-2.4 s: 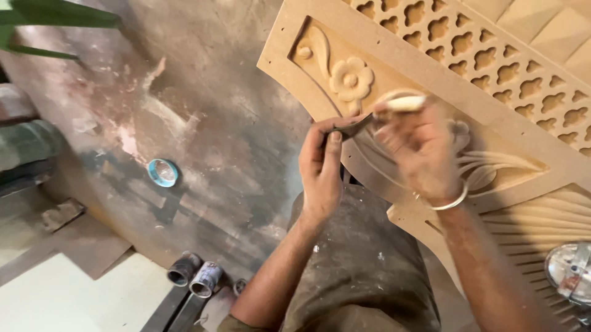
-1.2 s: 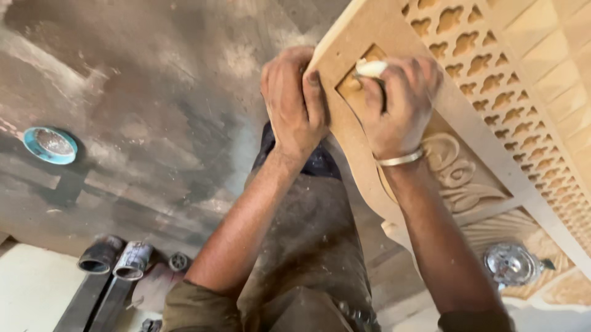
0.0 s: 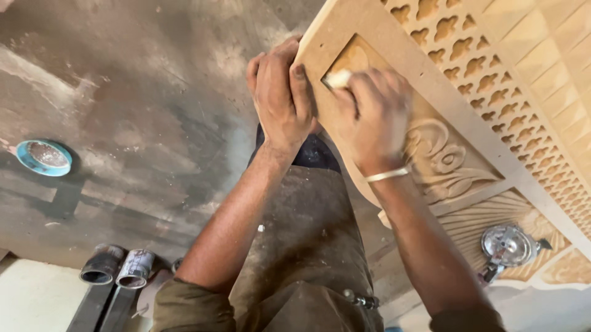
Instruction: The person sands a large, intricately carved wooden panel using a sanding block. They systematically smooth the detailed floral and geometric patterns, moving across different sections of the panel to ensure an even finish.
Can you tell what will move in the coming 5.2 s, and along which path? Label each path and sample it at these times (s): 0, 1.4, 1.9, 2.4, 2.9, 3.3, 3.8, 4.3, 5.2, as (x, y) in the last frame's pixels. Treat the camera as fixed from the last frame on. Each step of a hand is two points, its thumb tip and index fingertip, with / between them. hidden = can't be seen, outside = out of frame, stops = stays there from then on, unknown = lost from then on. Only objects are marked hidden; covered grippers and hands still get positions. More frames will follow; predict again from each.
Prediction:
olive-gray sandpaper piece: (328, 81) (374, 69) (417, 69) (364, 94) (376, 101) (385, 105) (383, 111) (391, 113) (413, 102)
left hand: (299, 66)/(301, 49) (300, 67)/(300, 51) (298, 63)/(299, 48) (298, 67)/(297, 51) (297, 65)/(297, 53) (297, 63)/(296, 48) (322, 75)/(309, 44) (339, 67)/(338, 34) (338, 65)/(342, 28)
right hand: (344, 93)/(354, 88) (380, 76)/(388, 75) (418, 89)/(422, 83) (382, 90)/(381, 90) (381, 99)/(375, 96) (403, 125)/(405, 114) (408, 133)/(407, 125) (398, 136)/(400, 128) (411, 136)/(411, 129)

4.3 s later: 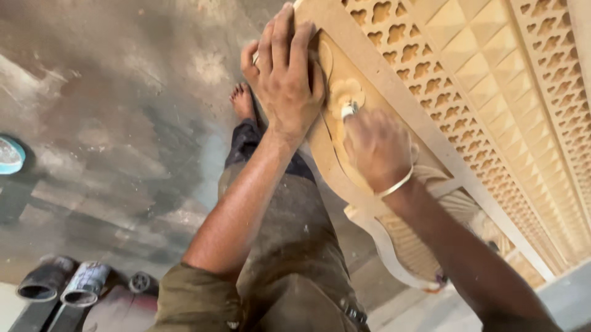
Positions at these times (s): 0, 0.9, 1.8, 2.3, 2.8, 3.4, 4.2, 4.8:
olive-gray sandpaper piece: (351, 106) (371, 101) hidden hidden (367, 153) (393, 124) (406, 158) (426, 154)
left hand: (304, 59)/(303, 27) (304, 56)/(306, 22) (309, 59)/(306, 34) (404, 232)/(396, 195) (364, 198)/(354, 164) (374, 184)/(376, 140) (380, 187)/(419, 145) (374, 184)/(413, 142)
right hand: (358, 126)/(359, 119) (370, 131)/(370, 126) (372, 152)/(374, 143) (410, 157)/(409, 150) (385, 175)/(381, 162) (375, 163)/(375, 158) (406, 176)/(407, 163) (414, 175)/(409, 163)

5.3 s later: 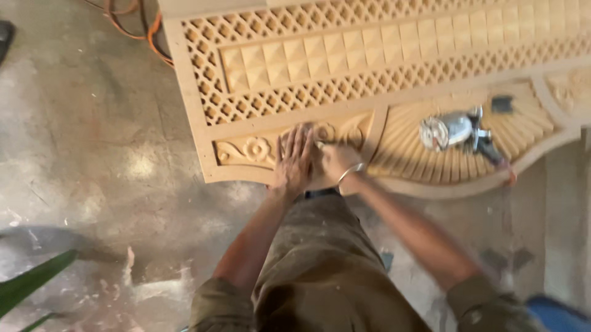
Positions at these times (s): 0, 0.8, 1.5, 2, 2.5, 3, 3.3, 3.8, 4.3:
olive-gray sandpaper piece: hidden hidden (352, 188) (378, 183) (404, 179) (429, 174) (392, 166) (400, 176) (406, 180)
left hand: (306, 164)/(305, 132) (326, 153)/(318, 126) (324, 152)/(318, 127) (358, 181)/(354, 154) (376, 205)/(367, 179) (385, 195)/(382, 163) (385, 191)/(378, 162) (379, 194)/(369, 160) (378, 193)/(364, 161)
right hand: (334, 150)/(333, 138) (366, 152)/(366, 150) (365, 191)/(360, 181) (374, 182)/(372, 176) (400, 185)/(398, 176) (430, 195)/(430, 178) (403, 201)/(397, 179) (418, 208)/(401, 183) (432, 212)/(415, 187)

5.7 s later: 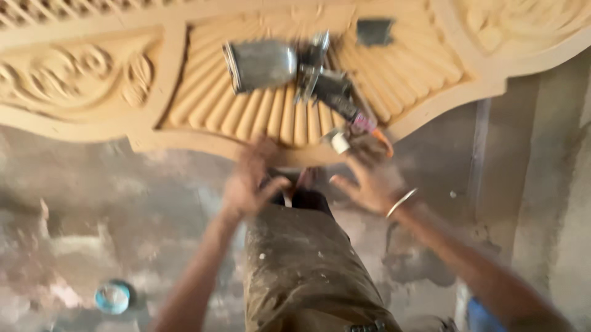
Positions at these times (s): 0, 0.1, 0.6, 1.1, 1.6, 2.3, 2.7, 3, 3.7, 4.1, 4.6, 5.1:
metal spray gun: (288, 70) (288, 70) (290, 65) outside outside outside outside outside outside outside outside hidden
olive-gray sandpaper piece: (332, 137) (339, 131) (364, 106) (391, 80) (391, 80) (391, 80) (391, 80) (391, 80) (412, 29) (433, 46) (443, 52) (364, 13)
dark gray-green sandpaper piece: (374, 32) (374, 32) (374, 32) (374, 32) (370, 31) outside outside outside (317, 59) outside stops
small folded gray sandpaper: hidden (289, 152) (281, 129) (320, 80) (285, 23) (297, 34) (303, 39) (304, 49) (309, 82) (271, 27) outside outside
left hand: (286, 181)/(271, 145) (300, 171)/(298, 151) (281, 137)/(287, 121) (320, 83)/(319, 56) (297, 34)/(276, 5) (354, 26)/outside (301, 52)/(294, 28) (317, 61)/(319, 49) (319, 76)/(303, 48) outside (349, 30)/outside (352, 30)/outside
right hand: (336, 180)/(342, 151) (312, 192)/(317, 153) (341, 104)/(344, 76) (537, 12)/outside (403, 42)/(410, 17) outside outside (450, 10)/(448, 10) (371, 68)/(391, 30) (384, 84)/(410, 51) (402, 72)/(418, 51) (383, 40)/(386, 29)

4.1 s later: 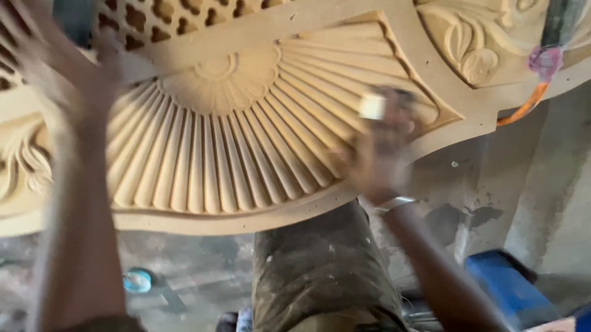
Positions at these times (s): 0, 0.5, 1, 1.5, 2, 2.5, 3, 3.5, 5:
olive-gray sandpaper piece: (395, 98) (412, 97) (295, 69) (265, 73) (344, 159) (348, 150) (367, 161) (411, 109) hidden
small folded gray sandpaper: (178, 101) (79, 16) stops
left hand: (121, 42)/outside (279, 94)/(263, 45) (281, 96)/(267, 46) (271, 89)/(265, 48) (328, 159)/(336, 147) (343, 160)/(343, 153) (359, 160)/(365, 148) (417, 149)/(425, 125) (409, 116)/(418, 109)
right hand: (334, 150)/(363, 109) (360, 124)/(379, 99) (325, 104)/(325, 93) (303, 94)/(308, 85) (354, 165)/(371, 145) (365, 175)/(372, 162) (384, 168)/(399, 151) (515, 108)/(507, 108) (539, 101)/(516, 99)

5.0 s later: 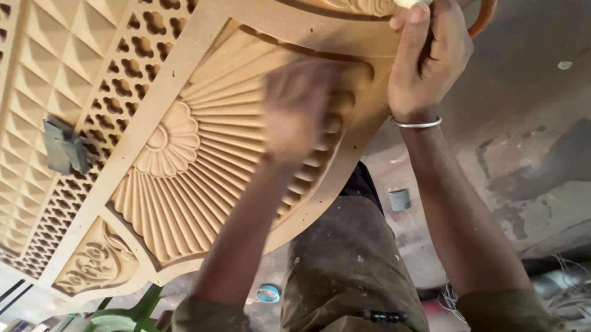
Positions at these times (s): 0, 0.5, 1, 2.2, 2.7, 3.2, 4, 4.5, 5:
olive-gray sandpaper piece: hidden hidden (277, 71) hidden (232, 76) hidden hidden (316, 71) (296, 93)
left hand: (335, 88)/(337, 77) (291, 82)/(294, 70) (283, 82)/(290, 55) (244, 68)/(258, 55) (234, 71)/(241, 57) (216, 64)/(224, 49) (231, 78)/(232, 45) (354, 134)/(325, 75) (341, 158)/(325, 104)
right hand: (423, 3)/(409, 13) (418, 4)/(404, 19) (412, 12)/(399, 21) (414, 16)/(402, 23) (408, 16)/(395, 24) (408, 21)/(397, 28) (411, 14)/(399, 25) (408, 17)/(396, 26) (414, 13)/(402, 25)

